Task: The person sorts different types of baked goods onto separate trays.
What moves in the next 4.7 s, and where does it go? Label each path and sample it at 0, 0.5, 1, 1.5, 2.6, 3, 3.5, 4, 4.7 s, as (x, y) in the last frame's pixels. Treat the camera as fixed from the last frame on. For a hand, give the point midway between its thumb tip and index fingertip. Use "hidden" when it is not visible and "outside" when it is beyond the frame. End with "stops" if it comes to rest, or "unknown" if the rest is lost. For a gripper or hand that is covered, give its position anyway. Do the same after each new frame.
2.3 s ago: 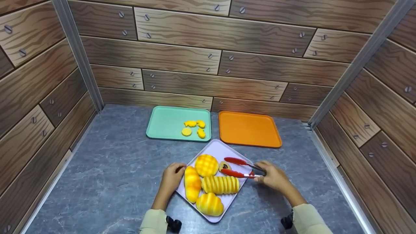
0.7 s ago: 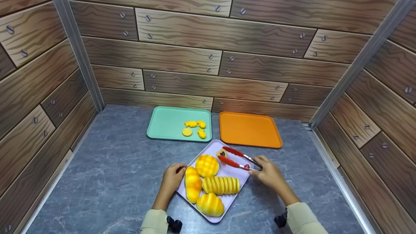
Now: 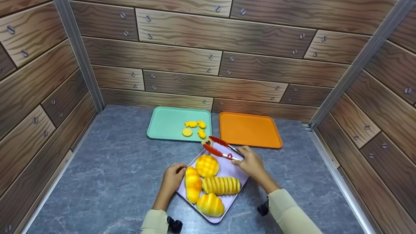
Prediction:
red-tipped tongs: (222, 149) (206, 142) (192, 136) (187, 134) (214, 144) (222, 159) (223, 166) (226, 162) (234, 159)
cookie with dark heart center: (207, 143) (194, 136) (179, 132) (176, 130) (173, 133) stops
round crosshatched bun: (207, 166) (207, 166) (207, 166) (207, 166) (207, 166) (207, 166) (207, 166) (211, 161) (220, 155)
right hand: (239, 156) (223, 149) (207, 144) (201, 143) (229, 153) (239, 168) (239, 173) (243, 169) (250, 167)

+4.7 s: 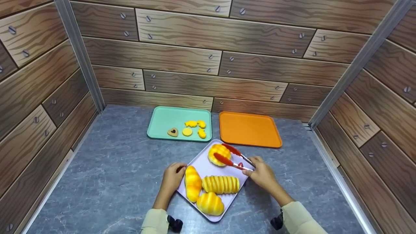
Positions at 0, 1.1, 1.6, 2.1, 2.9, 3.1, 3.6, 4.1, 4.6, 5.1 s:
red-tipped tongs: (234, 158) (275, 142) (279, 144) (279, 145) (273, 157) (268, 163) (258, 178) (250, 187) stops
round crosshatched bun: (220, 155) (265, 135) (272, 137) stops
right hand: (250, 166) (285, 154) (288, 157) (288, 159) (284, 170) (281, 176) (274, 187) (266, 194) stops

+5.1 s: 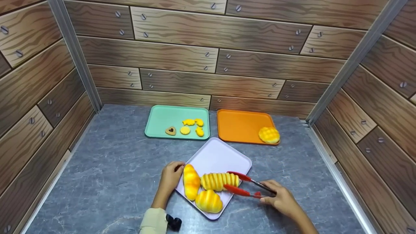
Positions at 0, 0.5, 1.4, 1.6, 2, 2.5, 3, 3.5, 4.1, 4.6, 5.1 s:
red-tipped tongs: (248, 186) (252, 175) (260, 148) (261, 141) (257, 133) (256, 130) (255, 129) (258, 129) (257, 147) (247, 169) (240, 184)
long ridged spiral bread: (220, 181) (227, 164) (245, 130) (247, 125) (246, 122) stops
right hand: (263, 191) (267, 183) (270, 159) (269, 153) (267, 146) (268, 141) (265, 140) (269, 140) (270, 159) (262, 179) (256, 192)

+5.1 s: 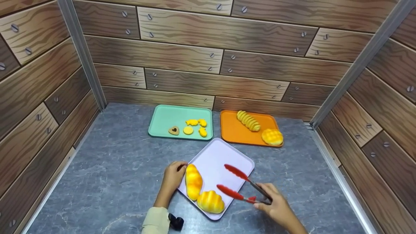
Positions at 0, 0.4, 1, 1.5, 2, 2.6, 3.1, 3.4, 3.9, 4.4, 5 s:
red-tipped tongs: (242, 185) (236, 200) (234, 203) (234, 204) (235, 201) (241, 196) (251, 174) (258, 163) (267, 148) (265, 143) (263, 140)
plump striped roll: (211, 202) (211, 202) (211, 202) (211, 201) (211, 200) (217, 193) (231, 166) (238, 155) (251, 138) (252, 136) (251, 134)
right hand: (258, 194) (253, 205) (251, 207) (250, 207) (251, 206) (258, 202) (268, 182) (273, 173) (281, 159) (278, 151) (275, 150)

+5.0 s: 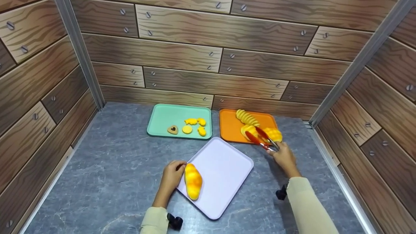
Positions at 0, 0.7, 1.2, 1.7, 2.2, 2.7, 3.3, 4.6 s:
red-tipped tongs: (262, 139) (262, 144) (258, 153) (239, 173) (216, 190) (207, 192) (212, 192) (244, 151)
long golden croissant: (194, 181) (194, 181) (194, 181) (194, 181) (194, 181) (194, 181) (197, 179) (232, 137)
right hand: (274, 149) (275, 154) (273, 164) (254, 184) (235, 201) (227, 203) (231, 201) (259, 161)

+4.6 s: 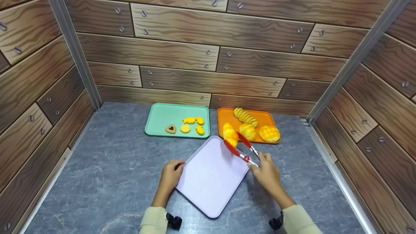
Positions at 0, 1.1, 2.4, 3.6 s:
red-tipped tongs: (242, 149) (234, 134) (268, 160) (270, 162)
long golden croissant: (230, 136) (227, 125) stops
right hand: (257, 159) (247, 143) (277, 176) (277, 177)

